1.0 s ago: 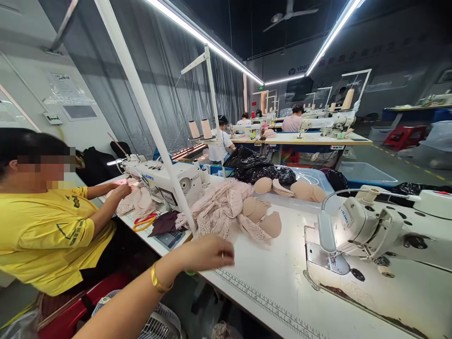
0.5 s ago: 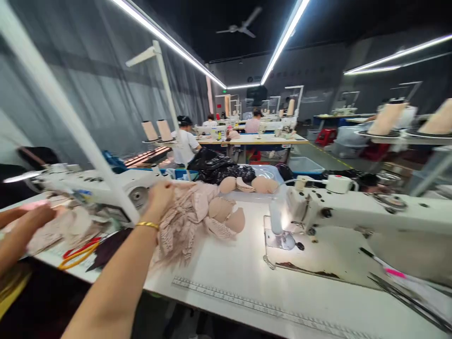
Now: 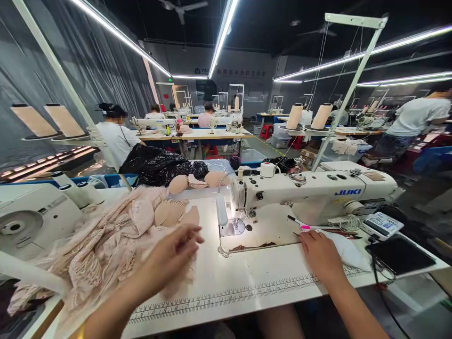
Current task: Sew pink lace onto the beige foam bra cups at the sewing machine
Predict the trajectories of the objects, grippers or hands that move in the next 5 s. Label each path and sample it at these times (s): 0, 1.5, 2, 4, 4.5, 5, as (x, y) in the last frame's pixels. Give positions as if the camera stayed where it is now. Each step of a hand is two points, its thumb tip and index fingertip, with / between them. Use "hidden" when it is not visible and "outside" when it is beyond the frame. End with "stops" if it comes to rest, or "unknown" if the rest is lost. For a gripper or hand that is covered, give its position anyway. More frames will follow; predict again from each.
pink lace piece: hidden (222, 277) (221, 296) (232, 257) (222, 300) (221, 302)
beige foam bra cup: (189, 218) (189, 218) (189, 218) hidden (227, 270) (230, 270)
left hand: (197, 240)/(198, 229) (221, 299)/(221, 290) (231, 258)/(218, 263) unknown
right hand: (303, 235)/(298, 239) (241, 276)/(233, 280) (240, 267)/(241, 257) (244, 243)/(246, 240) (258, 248)/(249, 249) (244, 278)/(237, 267)

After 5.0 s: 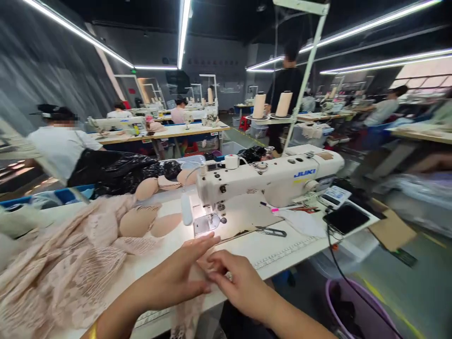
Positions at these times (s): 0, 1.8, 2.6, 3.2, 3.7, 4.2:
pink lace piece: (189, 306) (185, 253) (203, 241) (206, 240) (209, 230) (208, 231)
beige foam bra cup: (201, 270) (185, 260) hidden hidden hidden hidden
left hand: (207, 277)/(218, 240) (189, 265)/(192, 263) (202, 245)/(199, 251) (203, 244)/(203, 251) unknown

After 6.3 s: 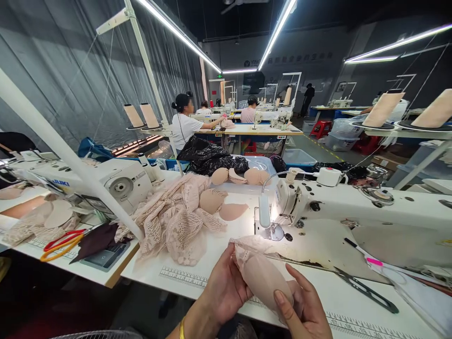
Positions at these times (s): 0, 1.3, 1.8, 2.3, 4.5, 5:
pink lace piece: (260, 269) (265, 272) (268, 287) (274, 257) (274, 264) (275, 257)
beige foam bra cup: (267, 279) (270, 278) (268, 293) (252, 262) hidden hidden
left hand: (242, 244)/(254, 249) (263, 255)/(267, 254) (274, 324)/(260, 319) (260, 267)/(251, 259) (259, 251)/(256, 258) unknown
right hand: (280, 289)/(281, 267) (280, 284)/(285, 262) (286, 282)/(279, 260) (285, 237)/(275, 244) (282, 260)/(278, 267) (281, 255)/(279, 265)

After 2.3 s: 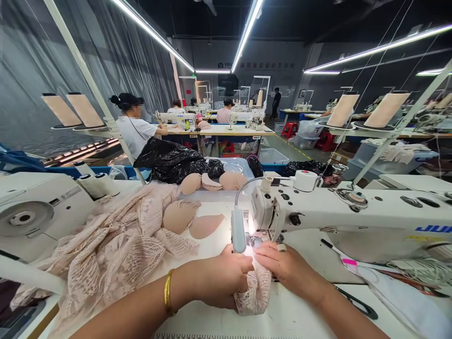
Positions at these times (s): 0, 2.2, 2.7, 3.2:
pink lace piece: (254, 285) (255, 297) (255, 287) (259, 278)
left hand: (239, 302)/(228, 295) (237, 279)/(234, 292) unknown
right hand: (266, 256)/(255, 265) (264, 291)/(259, 300) (263, 285)/(261, 297) (266, 272)/(268, 284)

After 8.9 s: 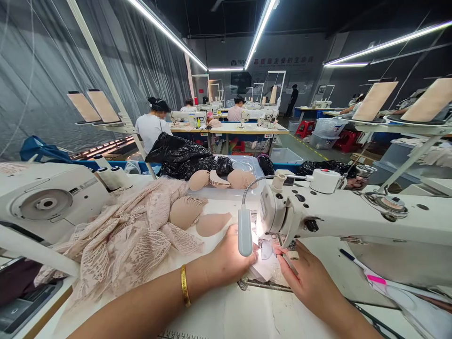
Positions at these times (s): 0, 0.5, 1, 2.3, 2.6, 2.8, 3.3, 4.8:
pink lace piece: (263, 266) (266, 266) (257, 252) hidden hidden hidden hidden hidden
pink lace piece: hidden hidden hidden (184, 319) (209, 330) (212, 328) (232, 312) (228, 249)
right hand: (282, 256)/(276, 258) (273, 274)/(275, 289) (272, 265)/(261, 262) (246, 338)/(233, 296) (239, 323)/(239, 335) (249, 321)/(247, 331) (254, 269)/(253, 269) (259, 271)/(259, 288)

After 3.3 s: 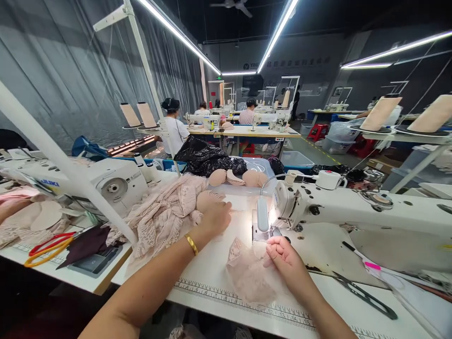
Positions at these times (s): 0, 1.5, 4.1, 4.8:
pink lace piece: (251, 272) (246, 231) (253, 242) (259, 240)
left hand: (226, 214)/(230, 214) (250, 256)/(252, 258) (260, 255)/(253, 254) (263, 244)/(257, 251)
right hand: (268, 243)/(266, 246) (271, 246)/(270, 259) (290, 273)/(286, 270) (287, 258)/(271, 254)

